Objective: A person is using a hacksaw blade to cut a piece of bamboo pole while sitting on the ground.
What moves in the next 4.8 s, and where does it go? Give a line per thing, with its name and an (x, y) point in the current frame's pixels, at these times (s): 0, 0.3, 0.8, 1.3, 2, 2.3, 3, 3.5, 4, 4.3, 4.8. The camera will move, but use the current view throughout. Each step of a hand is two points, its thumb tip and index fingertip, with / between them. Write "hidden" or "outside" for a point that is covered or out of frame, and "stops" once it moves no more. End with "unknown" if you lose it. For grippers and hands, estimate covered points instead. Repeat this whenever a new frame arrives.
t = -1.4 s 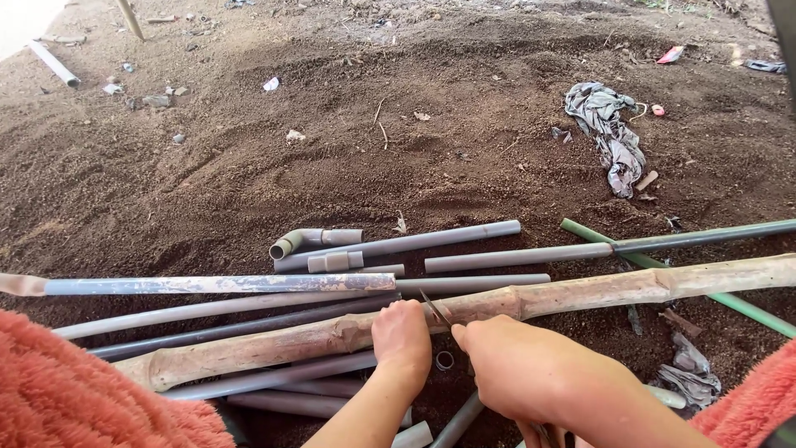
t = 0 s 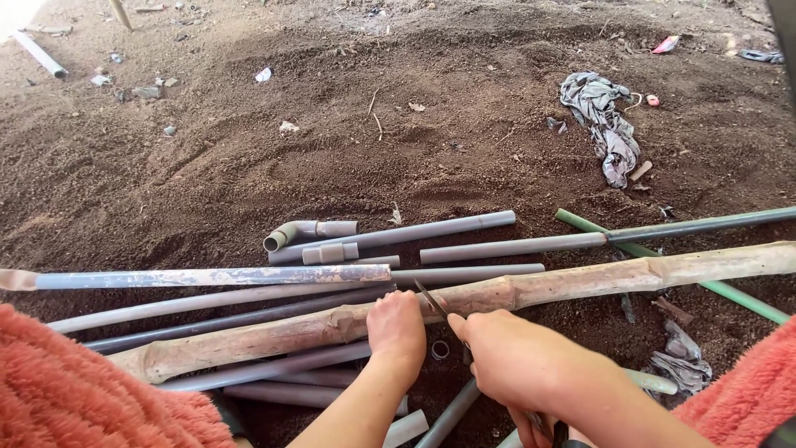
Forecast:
right hand: (501, 367)/(461, 330) (492, 362)/(466, 341) (499, 363)/(463, 344) (517, 368)/(457, 329) (506, 365)/(463, 332) (494, 365)/(457, 338) (497, 364)/(463, 325) (502, 358)/(460, 336) (496, 361)/(454, 327) (495, 358)/(452, 330) (514, 373)/(455, 341)

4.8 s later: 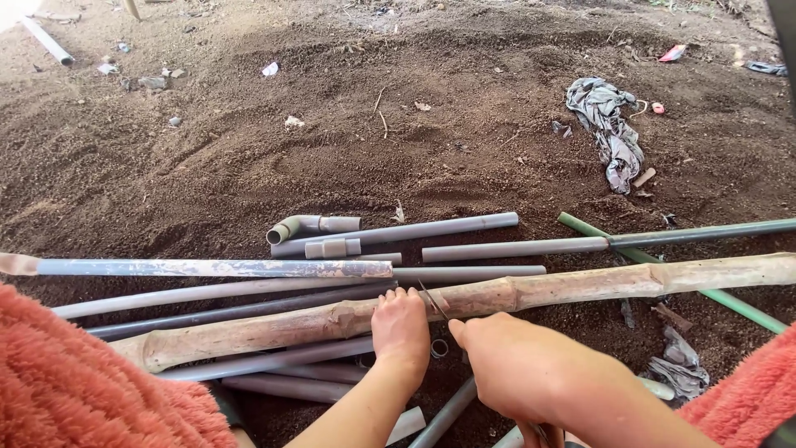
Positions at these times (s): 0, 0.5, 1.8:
right hand: (518, 373)/(458, 341) (503, 365)/(457, 334) (488, 366)/(459, 353)

